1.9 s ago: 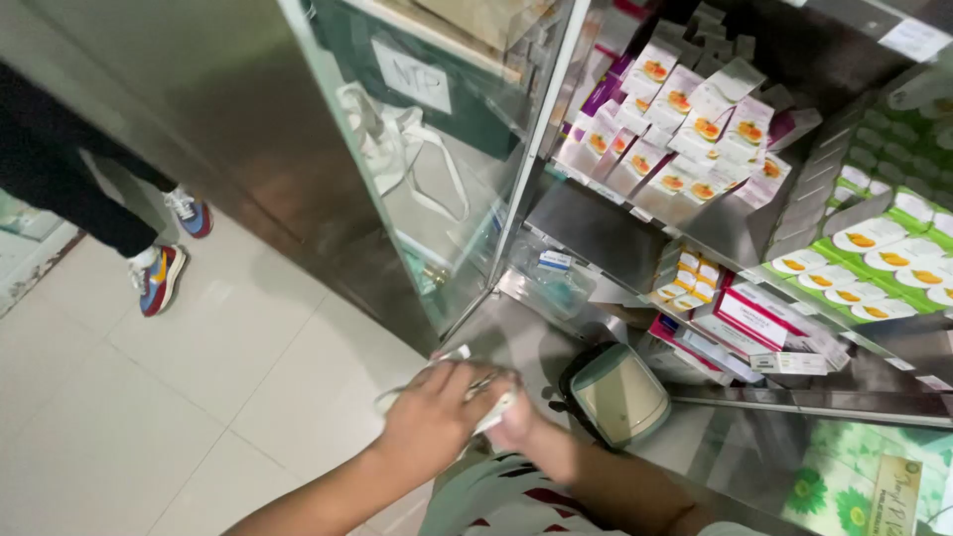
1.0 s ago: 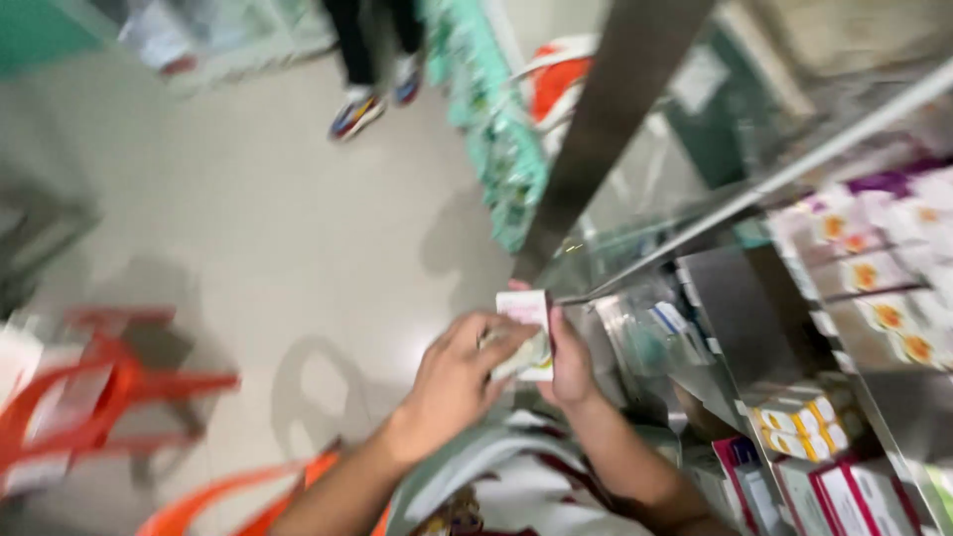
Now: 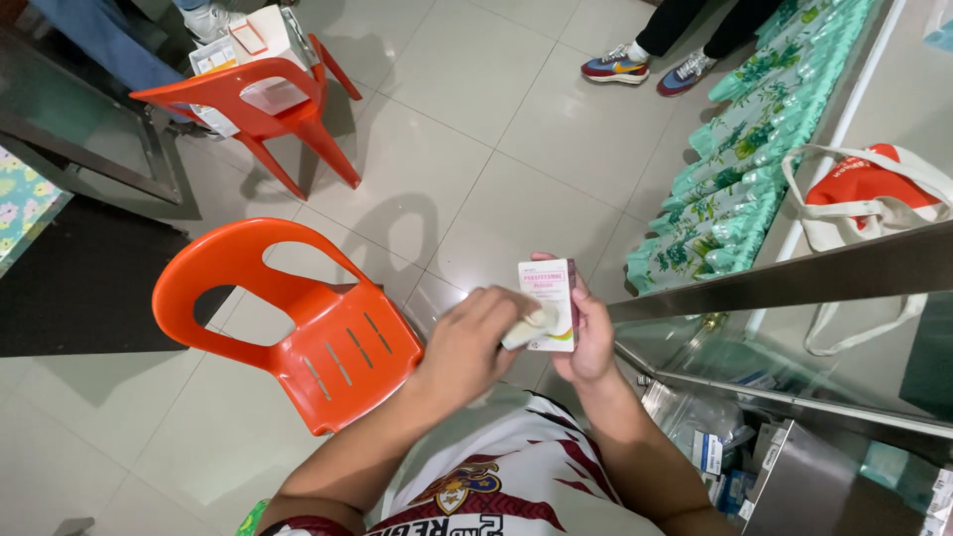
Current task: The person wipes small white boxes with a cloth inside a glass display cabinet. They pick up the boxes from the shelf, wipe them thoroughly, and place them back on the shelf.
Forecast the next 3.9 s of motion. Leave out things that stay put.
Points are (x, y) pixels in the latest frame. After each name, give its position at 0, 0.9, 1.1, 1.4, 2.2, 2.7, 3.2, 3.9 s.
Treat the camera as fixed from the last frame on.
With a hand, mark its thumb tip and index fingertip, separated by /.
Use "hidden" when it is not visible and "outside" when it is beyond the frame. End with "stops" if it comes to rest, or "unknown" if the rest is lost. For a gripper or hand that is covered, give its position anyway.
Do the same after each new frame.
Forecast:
cream wiping cloth: (529, 326) (627, 347) (624, 294) (605, 324) (650, 308) (691, 375) outside hidden
white and pink paracetamol box: (548, 305) (613, 309) (593, 335) (618, 302) (603, 346) (671, 363) outside outside
left hand: (527, 337)/(526, 319) (617, 348)/(621, 337) (621, 302)/(627, 288) (603, 324)/(610, 313) (629, 307)/(651, 294) (672, 366)/(719, 351) outside unknown
right hand: (578, 292)/(544, 253) (645, 318)/(633, 268) (625, 328)/(618, 288) (659, 306)/(638, 254) (651, 301)/(624, 255) (732, 365)/(686, 295) outside outside

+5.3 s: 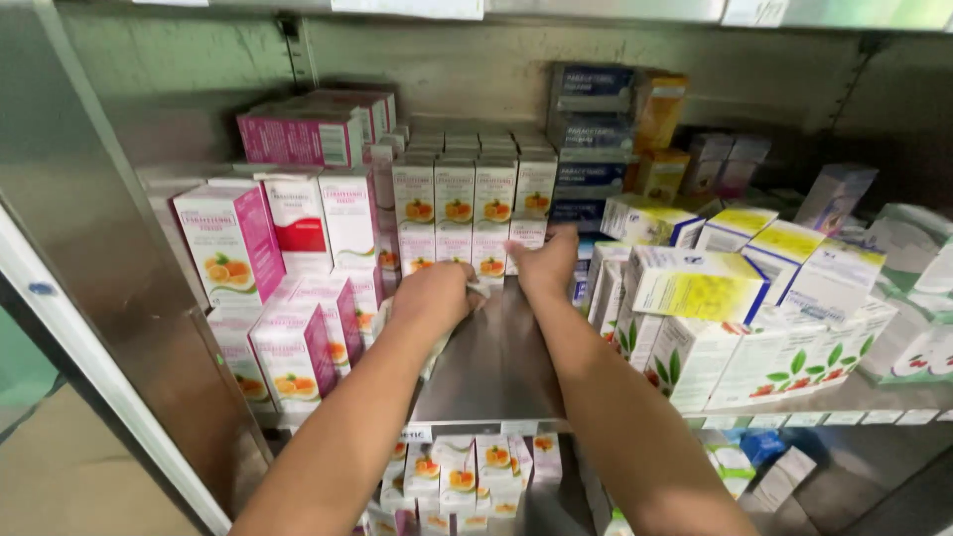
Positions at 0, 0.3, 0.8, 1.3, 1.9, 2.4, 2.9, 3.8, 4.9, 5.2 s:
cream wiping cloth: (447, 316) (450, 321) (455, 326) (453, 320) (442, 335) (433, 347) outside outside outside outside
white and pink paracetamol box: (527, 244) (529, 259) (534, 258) (525, 253) (522, 257) (519, 289) hidden hidden hidden hidden
white and pink paracetamol box: (527, 492) (527, 492) (527, 492) (527, 492) (527, 492) (527, 492) (527, 492) (527, 492) (529, 502) (525, 534)
left hand: (474, 303)/(473, 289) (473, 306)/(473, 291) (481, 308)/(479, 295) (474, 307)/(473, 293) (471, 314)/(469, 300) (437, 325)/(447, 310) outside outside outside outside
right hand: (515, 247)/(547, 234) (521, 274)/(544, 251) (504, 283)/(549, 254) (485, 280)/(543, 246) (480, 276)/(542, 249) outside outside outside/(523, 502) (518, 524)/(524, 524) outside

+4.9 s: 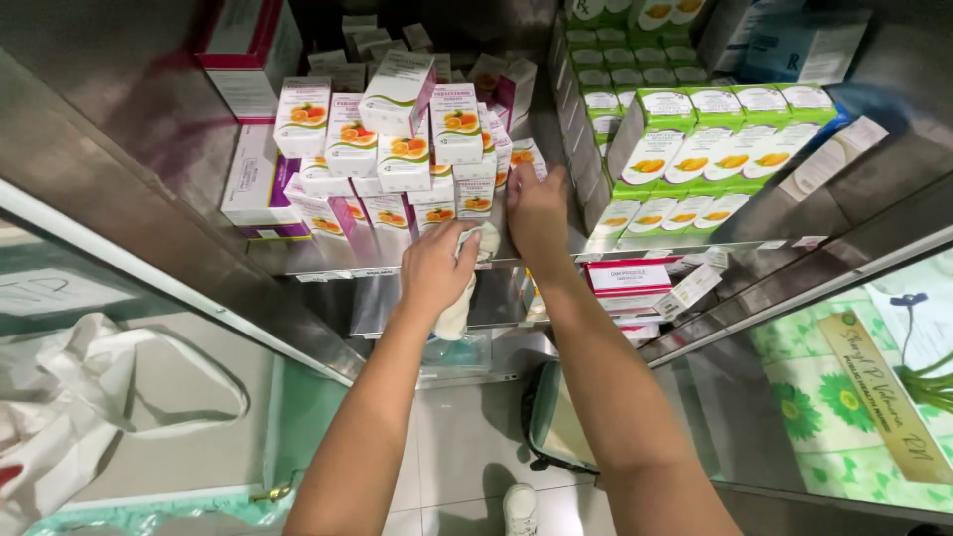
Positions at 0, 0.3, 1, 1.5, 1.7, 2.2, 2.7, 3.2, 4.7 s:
cream wiping cloth: (465, 283) (463, 290) (410, 467) outside outside outside outside outside outside
white and pink paracetamol box: (526, 162) (519, 197) (433, 414) outside outside outside outside outside outside
left hand: (478, 236)/(478, 228) (473, 242)/(469, 237) (363, 399)/(369, 380) outside outside outside outside outside outside
right hand: (512, 186)/(519, 186) (501, 214)/(536, 211) (469, 392)/(444, 405) outside outside outside outside outside outside/(665, 517)

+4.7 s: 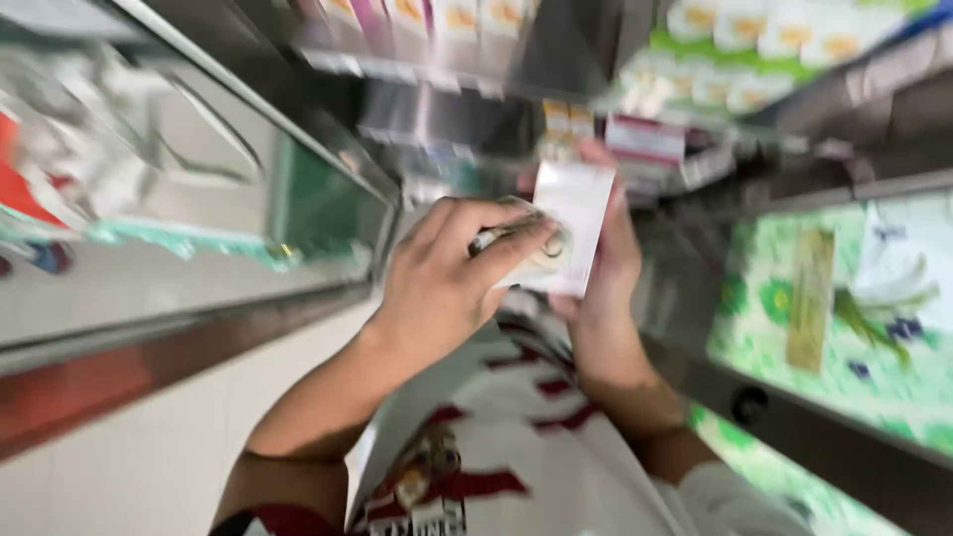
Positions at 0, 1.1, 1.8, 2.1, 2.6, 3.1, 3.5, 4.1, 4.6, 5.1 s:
cream wiping cloth: (529, 250) (451, 180) (554, 224) (556, 199) (565, 290) (537, 310) (581, 324) (513, 308) (438, 240) (395, 90)
white and pink paracetamol box: (566, 228) (498, 186) (559, 172) (541, 244) (558, 266) (558, 251) (575, 237) (517, 227) (435, 185) (416, 142)
left hand: (493, 242)/(549, 223) (447, 190)/(472, 149) (530, 219)/(565, 203) (535, 214)/(578, 179) (545, 301)/(589, 278) (540, 319)/(568, 289) (555, 323)/(606, 305) (508, 315)/(526, 282) (434, 259)/(450, 216) (380, 132)/(396, 52)
right hand: (622, 191)/(582, 146) (548, 141)/(510, 125) (607, 130)/(562, 98) (578, 220)/(537, 196) (603, 224)/(548, 194) (603, 213)/(553, 182) (636, 201)/(569, 157) (567, 192)/(515, 156) (465, 146)/(422, 131) (440, 95)/(409, 75)

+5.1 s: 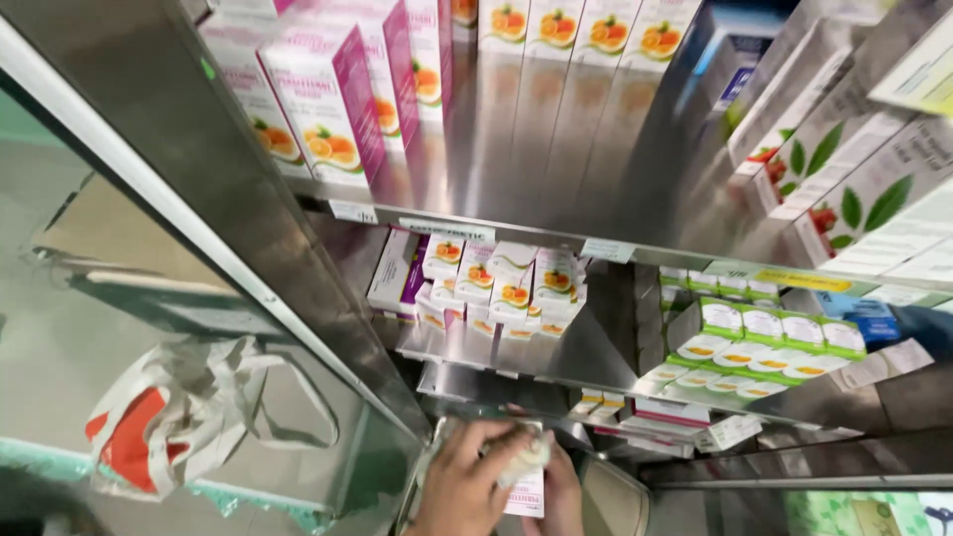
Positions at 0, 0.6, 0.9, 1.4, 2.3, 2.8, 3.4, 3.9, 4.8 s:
cream wiping cloth: (521, 451) (569, 497) outside outside outside outside outside outside outside
white and pink paracetamol box: (523, 473) (593, 475) (570, 505) outside outside outside outside outside outside
left hand: (502, 478)/(528, 430) (585, 503)/(604, 476) outside/(580, 510) outside outside outside outside outside outside
right hand: (545, 436)/(517, 414) (627, 452)/(590, 424) (600, 470)/(555, 443) (649, 531)/(594, 491) outside outside/(607, 525) outside outside outside

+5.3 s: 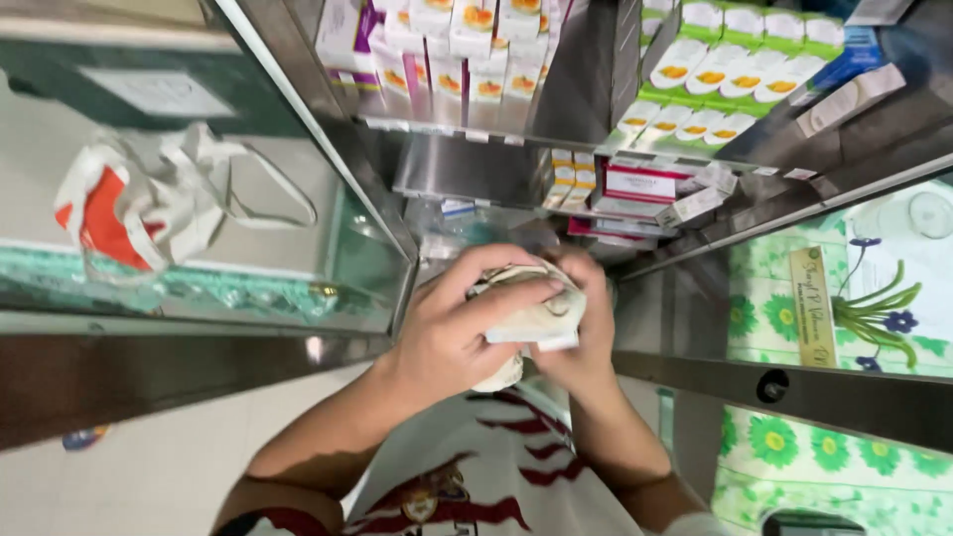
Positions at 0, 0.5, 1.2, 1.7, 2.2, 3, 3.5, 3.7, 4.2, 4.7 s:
cream wiping cloth: (529, 308) (533, 373) (544, 319) (518, 307) (524, 310) (445, 296) (283, 341) (261, 405) (216, 458) outside
white and pink paracetamol box: (554, 320) (543, 328) (540, 246) (534, 271) (537, 258) (482, 227) (360, 320) (289, 318) (293, 371) (313, 471)
left hand: (539, 312)/(554, 287) (529, 394)/(555, 363) (545, 308)/(563, 284) (513, 306)/(525, 264) (526, 294)/(538, 268) (474, 284)/(468, 253) (302, 319)/(267, 295) (279, 391)/(246, 374) (231, 438)/(179, 434) (242, 522)/outside
right hand: (522, 335)/(557, 267) (530, 325)/(545, 305) (533, 239)/(533, 214) (513, 279)/(522, 253) (524, 260)/(531, 237) (487, 246)/(450, 197) (337, 267)/(332, 296) (289, 298)/(264, 286) (273, 347)/(253, 337) (276, 455)/(253, 448)

